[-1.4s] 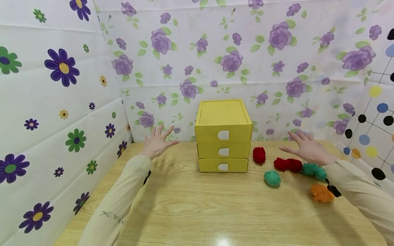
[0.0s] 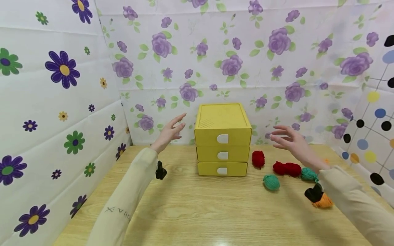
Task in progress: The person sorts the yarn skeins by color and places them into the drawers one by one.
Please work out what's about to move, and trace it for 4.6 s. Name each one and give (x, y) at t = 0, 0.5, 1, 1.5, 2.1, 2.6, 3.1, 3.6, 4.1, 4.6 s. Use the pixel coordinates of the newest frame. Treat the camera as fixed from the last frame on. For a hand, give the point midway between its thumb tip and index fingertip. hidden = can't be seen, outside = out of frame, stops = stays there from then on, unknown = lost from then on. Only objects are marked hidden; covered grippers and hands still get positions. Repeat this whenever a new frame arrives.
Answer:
left hand: (183, 119) (188, 119) (192, 120) (193, 119) stops
right hand: (269, 132) (260, 135) (246, 136) (234, 136) (229, 137) (228, 138) stops

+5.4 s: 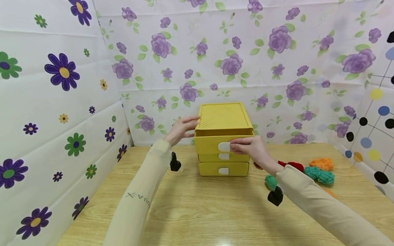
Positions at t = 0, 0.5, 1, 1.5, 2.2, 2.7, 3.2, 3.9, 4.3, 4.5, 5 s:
right hand: (228, 144) (229, 145) (230, 148) (230, 149) (245, 142) (265, 133) (276, 139) (280, 151) (282, 155) (282, 157) (282, 160)

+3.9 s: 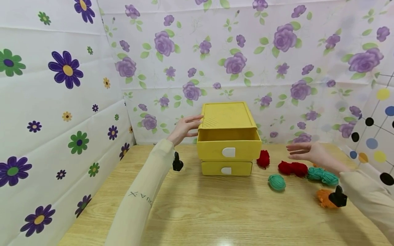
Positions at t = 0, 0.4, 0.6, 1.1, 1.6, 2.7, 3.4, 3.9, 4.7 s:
red yarn skein: (293, 168) (293, 168) (293, 168) (293, 168) (293, 167) (287, 161) (288, 153) (285, 144) (276, 127)
right hand: (284, 151) (286, 155) (286, 157) (286, 160) (287, 165) (286, 159) (286, 152) (284, 142) (278, 125)

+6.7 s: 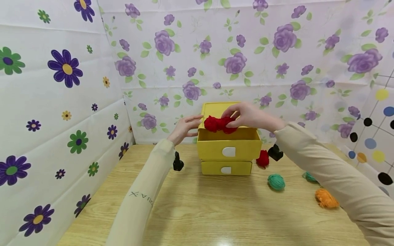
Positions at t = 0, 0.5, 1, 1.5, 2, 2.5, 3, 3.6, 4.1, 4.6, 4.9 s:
right hand: (222, 123) (218, 127) (217, 127) (222, 120) (233, 113) (248, 108) (261, 110) (266, 124) (265, 138) (264, 148) (263, 152)

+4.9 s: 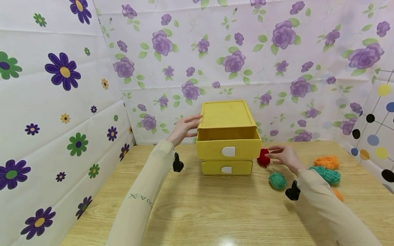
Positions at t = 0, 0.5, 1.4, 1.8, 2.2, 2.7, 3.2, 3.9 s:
red yarn skein: (263, 157) (263, 157) (263, 157) (265, 157) (268, 155) (272, 150) (273, 147) (277, 138)
right hand: (263, 151) (262, 152) (259, 155) (262, 155) (265, 152) (270, 148) (272, 145) (277, 136)

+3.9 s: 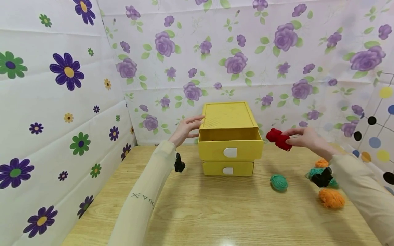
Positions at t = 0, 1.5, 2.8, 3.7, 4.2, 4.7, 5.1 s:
red yarn skein: (279, 139) (258, 118) (239, 137) stops
right hand: (279, 137) (259, 117) (244, 125) (244, 124) (243, 128) (240, 138) (238, 147)

